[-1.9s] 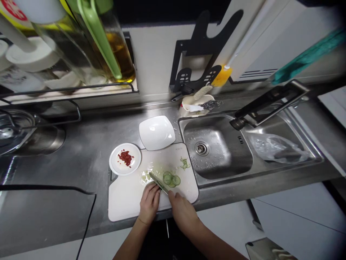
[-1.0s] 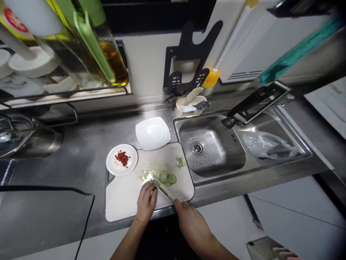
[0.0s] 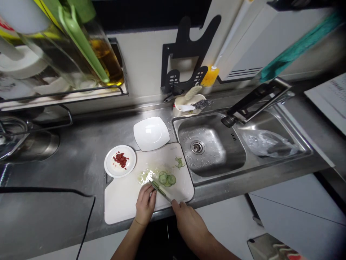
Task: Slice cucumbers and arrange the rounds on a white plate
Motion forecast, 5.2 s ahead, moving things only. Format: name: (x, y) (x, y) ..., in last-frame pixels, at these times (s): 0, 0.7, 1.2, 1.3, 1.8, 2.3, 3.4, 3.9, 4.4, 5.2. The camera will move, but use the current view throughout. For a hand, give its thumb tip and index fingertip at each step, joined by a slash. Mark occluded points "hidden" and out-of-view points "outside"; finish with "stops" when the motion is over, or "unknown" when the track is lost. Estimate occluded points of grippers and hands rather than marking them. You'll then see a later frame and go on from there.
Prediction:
cleaver with black handle: (163, 194) (161, 189) (157, 185) (156, 184) (162, 186) (165, 194) (164, 195) (162, 192) (160, 190) (157, 184)
right hand: (184, 210)/(174, 207) (178, 204)/(171, 202) (174, 199)/(166, 197) (173, 198)/(165, 196) (179, 200)/(171, 195) (187, 213)/(176, 209) (184, 212)/(174, 208) (182, 209)/(173, 206) (178, 204)/(171, 204) (172, 199)/(166, 196)

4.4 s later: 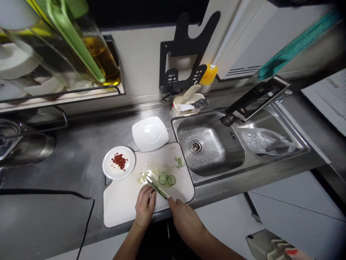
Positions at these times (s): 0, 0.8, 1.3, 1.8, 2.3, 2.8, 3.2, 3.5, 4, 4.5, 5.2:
cleaver with black handle: (160, 191) (157, 185) (156, 182) (159, 186) (169, 190) (179, 189) (181, 203) (184, 205) (172, 199) (166, 196) (157, 192)
cucumber end piece: (151, 188) (151, 187) (153, 187) (110, 193) stops
round cucumber slice: hidden hidden hidden hidden hidden hidden hidden (164, 179) (148, 187) (143, 184) (144, 183)
left hand: (153, 193)/(154, 188) (153, 192)/(154, 188) (151, 193)/(152, 187) (111, 197)/(106, 191) (115, 195)/(101, 190) (172, 189)/(169, 184) (165, 180)/(163, 174) (164, 181)/(163, 176) (146, 184)/(147, 181) (143, 184)/(142, 177) (142, 187)/(142, 179)
right hand: (178, 205)/(171, 205) (173, 200)/(166, 197) (171, 198)/(165, 192) (173, 197)/(170, 195) (187, 197)/(179, 188) (187, 194)/(179, 188) (199, 213)/(189, 206) (205, 221)/(193, 210) (189, 214)/(182, 213) (185, 212)/(176, 205) (174, 205)/(165, 196)

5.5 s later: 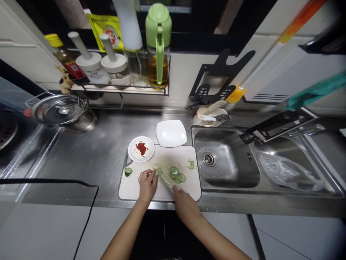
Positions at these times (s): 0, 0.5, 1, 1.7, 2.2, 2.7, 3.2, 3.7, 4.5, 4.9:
cleaver with black handle: (168, 183) (167, 183) (174, 192) (175, 192) (177, 192) stops
round cucumber slice: (158, 172) (159, 172) (159, 172) (152, 168) stops
left hand: (155, 176)/(156, 169) (156, 175)/(156, 169) (156, 173)/(156, 170) (147, 166)/(147, 167) (170, 169)/(175, 164) (171, 170)/(174, 170) (165, 173)/(169, 172) (161, 172)/(169, 169) (159, 177)/(168, 176) (162, 174)/(162, 177)
right hand: (182, 198)/(174, 190) (180, 197)/(173, 187) (193, 212)/(183, 199) (195, 217)/(184, 202) (194, 216)/(184, 201) (195, 215)/(184, 202) (195, 217)/(184, 203) (198, 218)/(188, 205) (195, 213)/(185, 202) (197, 214)/(187, 202)

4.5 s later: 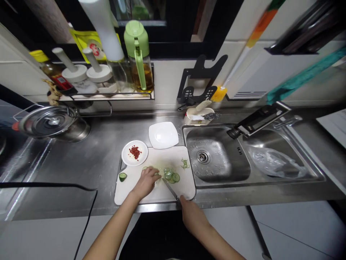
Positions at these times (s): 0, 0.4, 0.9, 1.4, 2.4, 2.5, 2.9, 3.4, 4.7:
cleaver with black handle: (172, 190) (174, 191) (170, 189) (165, 188) (168, 193) (168, 193) (168, 193) (170, 193) (166, 188)
round cucumber slice: (158, 177) (157, 176) (156, 178) (156, 177) (147, 171) stops
round cucumber slice: hidden hidden hidden hidden hidden hidden hidden (167, 173) (158, 178)
left hand: (154, 179)/(162, 177) (156, 176)/(156, 178) (152, 177)/(153, 180) (151, 176)/(153, 180) (143, 171)/(144, 173) (141, 170)/(142, 172) (151, 170)/(152, 167) (164, 173)/(165, 173) (153, 177)/(155, 180)
right hand: (189, 209)/(181, 200) (192, 211)/(182, 200) (185, 208)/(177, 197) (178, 206)/(171, 194) (187, 219)/(177, 203) (187, 219)/(178, 203) (187, 218)/(178, 201) (186, 217)/(177, 201) (180, 206)/(172, 192)

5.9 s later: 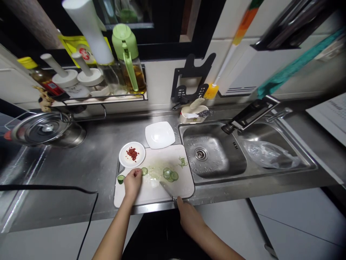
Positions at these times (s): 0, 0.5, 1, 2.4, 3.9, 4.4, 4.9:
round cucumber slice: hidden hidden (165, 173) (158, 176) (144, 171) stops
left hand: (140, 171)/(141, 171) (157, 172)/(157, 170) (164, 176)/(163, 173) (153, 175)/(155, 176) (140, 171)/(140, 170) (159, 172)/(161, 167) (163, 172)/(165, 171)
right hand: (187, 215)/(178, 198) (187, 215)/(178, 198) (187, 213)/(178, 199) (180, 202)/(172, 191) (188, 214)/(178, 199) stops

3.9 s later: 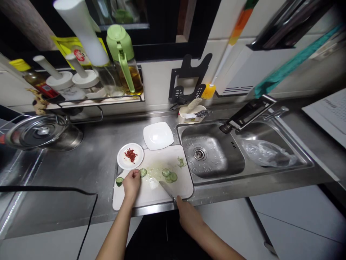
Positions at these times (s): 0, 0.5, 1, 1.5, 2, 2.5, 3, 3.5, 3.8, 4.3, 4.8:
round cucumber slice: hidden hidden hidden hidden hidden (167, 174) (160, 176) (160, 175) (159, 175) (159, 175) (161, 179)
left hand: (138, 172)/(139, 172) (158, 173)/(160, 169) (162, 173)/(164, 172) (163, 174)/(165, 171) (163, 174)/(166, 169) (163, 173)/(165, 173) (155, 174)/(157, 175) stops
right hand: (187, 215)/(177, 200) (186, 214)/(177, 198) (187, 213)/(177, 199) (187, 212)/(177, 198) (186, 211)/(177, 199) (187, 211)/(178, 198) (191, 213)/(182, 199) (183, 203)/(175, 191) (182, 202)/(175, 193) (181, 200)/(173, 191) (185, 207)/(177, 196)

